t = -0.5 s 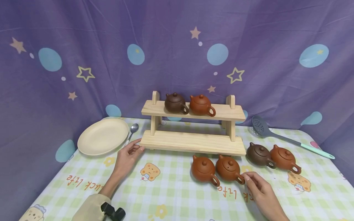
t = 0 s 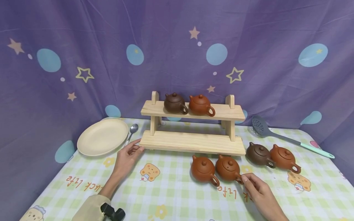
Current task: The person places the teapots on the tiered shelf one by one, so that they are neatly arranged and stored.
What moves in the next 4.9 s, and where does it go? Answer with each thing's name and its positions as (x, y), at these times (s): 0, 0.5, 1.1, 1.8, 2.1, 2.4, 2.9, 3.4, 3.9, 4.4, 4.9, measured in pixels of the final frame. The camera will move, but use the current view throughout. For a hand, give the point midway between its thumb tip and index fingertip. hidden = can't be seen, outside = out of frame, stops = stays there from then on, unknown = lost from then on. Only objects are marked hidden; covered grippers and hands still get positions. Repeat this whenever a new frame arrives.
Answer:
red-brown clay teapot: (227, 168) (227, 168) (228, 168) (229, 168) (230, 169) (231, 169) (231, 165) (231, 157) (230, 148) (229, 141) (230, 135)
right hand: (236, 177) (234, 178) (233, 178) (236, 178) (238, 177) (238, 177) (240, 174) (240, 168) (240, 158) (239, 152) (238, 144)

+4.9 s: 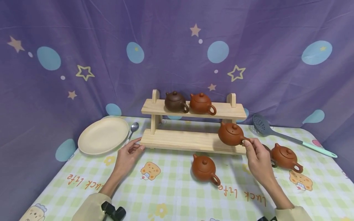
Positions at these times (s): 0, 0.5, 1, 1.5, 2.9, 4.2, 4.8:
red-brown clay teapot: (231, 134) (231, 128) (230, 122) (230, 116) (227, 108) (225, 105) (225, 105)
right hand: (239, 143) (240, 137) (239, 131) (238, 125) (234, 115) (232, 110) (232, 110)

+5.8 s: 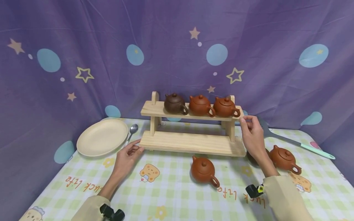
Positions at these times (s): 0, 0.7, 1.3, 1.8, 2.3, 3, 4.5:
right hand: (238, 119) (231, 139) (226, 157) (223, 169) (217, 177) (211, 181) (209, 183)

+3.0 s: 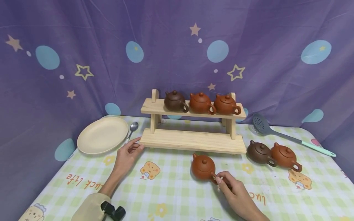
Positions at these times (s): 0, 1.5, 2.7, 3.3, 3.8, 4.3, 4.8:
red-brown clay teapot: (203, 167) (203, 168) (200, 166) (195, 159) (190, 154) (185, 150) (182, 147)
right hand: (212, 179) (210, 180) (209, 177) (204, 170) (198, 165) (194, 160) (189, 157)

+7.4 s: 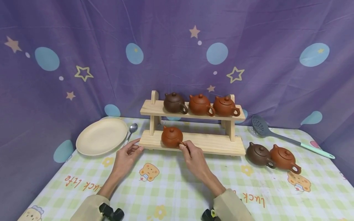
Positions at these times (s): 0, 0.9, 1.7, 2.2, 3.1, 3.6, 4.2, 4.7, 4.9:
right hand: (176, 147) (176, 146) (187, 149) (200, 151) (229, 155) (246, 156) (265, 158) (274, 160) (274, 160)

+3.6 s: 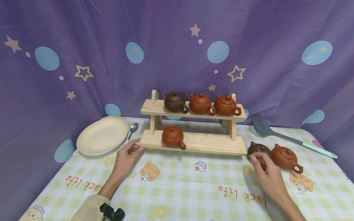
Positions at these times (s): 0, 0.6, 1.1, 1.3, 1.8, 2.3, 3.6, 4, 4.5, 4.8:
right hand: (247, 155) (266, 158) (275, 159) (276, 160) (274, 161) (271, 162) (270, 164) (272, 164) (273, 162) (273, 161)

